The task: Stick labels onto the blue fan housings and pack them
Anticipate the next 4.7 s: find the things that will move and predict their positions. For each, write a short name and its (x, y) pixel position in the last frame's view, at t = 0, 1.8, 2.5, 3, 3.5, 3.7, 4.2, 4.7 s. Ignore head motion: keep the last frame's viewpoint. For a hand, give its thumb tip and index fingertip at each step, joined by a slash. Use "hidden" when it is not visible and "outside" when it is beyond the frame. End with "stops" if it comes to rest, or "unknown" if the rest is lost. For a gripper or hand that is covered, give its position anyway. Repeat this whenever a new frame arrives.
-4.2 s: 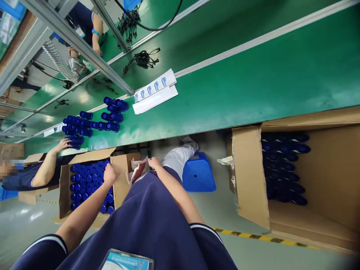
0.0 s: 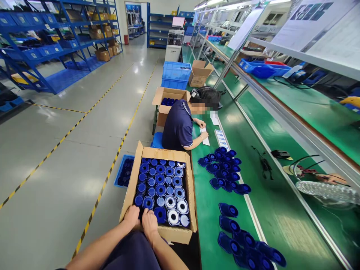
right hand: (146, 215)/(147, 213) (167, 195)/(169, 190) (149, 193)/(149, 188) (150, 193)/(149, 189) (152, 194)/(151, 186) (152, 185)/(150, 179) (150, 189)/(149, 183) (172, 162)/(172, 159)

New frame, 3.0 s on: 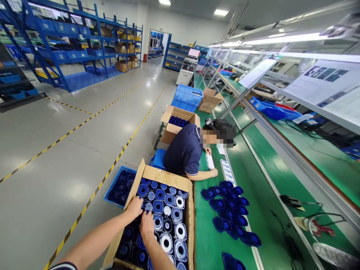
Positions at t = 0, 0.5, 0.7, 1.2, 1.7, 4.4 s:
left hand: (143, 208)/(142, 203) (145, 203)/(144, 198) (145, 205)/(144, 200) (155, 188)/(154, 184) (158, 169)/(157, 165) (171, 180)/(170, 176)
right hand: (145, 222)/(144, 215) (148, 223)/(147, 212) (149, 212)/(147, 203) (146, 215)/(145, 208) (174, 188)/(175, 183) (182, 185)/(185, 182)

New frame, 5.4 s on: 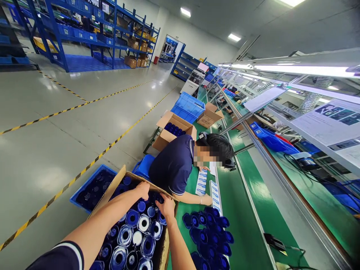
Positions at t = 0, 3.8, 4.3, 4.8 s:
bunch of blue fan housings: hidden (156, 230) outside outside
right hand: (159, 202)/(161, 195) (153, 223)/(156, 221) unknown

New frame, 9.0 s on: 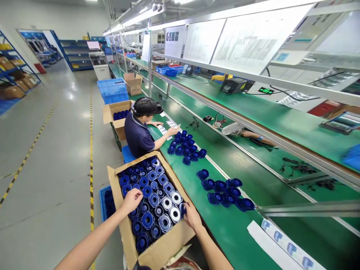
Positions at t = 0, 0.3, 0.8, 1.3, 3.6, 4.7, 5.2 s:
bunch of blue fan housings: (183, 209) (183, 207) (187, 207) (193, 234) (184, 232) (169, 230) (167, 233)
left hand: (143, 195)/(142, 196) (160, 188)/(158, 184) (161, 188)/(159, 184) (162, 185)/(161, 181) (177, 225)/(175, 210) (166, 252)/(165, 227) (154, 236)/(152, 222)
right hand: (186, 214)/(182, 207) (187, 214)/(184, 206) (190, 213)/(190, 206) (189, 235)/(193, 229) (183, 237)/(181, 220) (172, 233)/(171, 217) (175, 230)/(170, 222)

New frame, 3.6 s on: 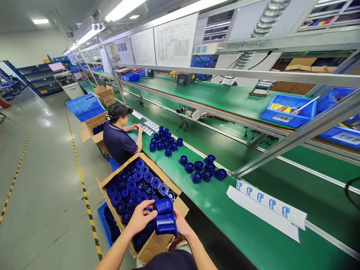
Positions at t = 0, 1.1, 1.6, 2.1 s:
bunch of blue fan housings: (164, 216) (152, 219) (152, 223) (150, 214)
left hand: (156, 212)/(155, 201) (150, 238)/(149, 218) (141, 230)/(140, 219) (144, 225)/(143, 211)
right hand: (164, 220)/(163, 207) (154, 221)/(155, 208) (156, 217)/(154, 213) (150, 212)/(152, 209)

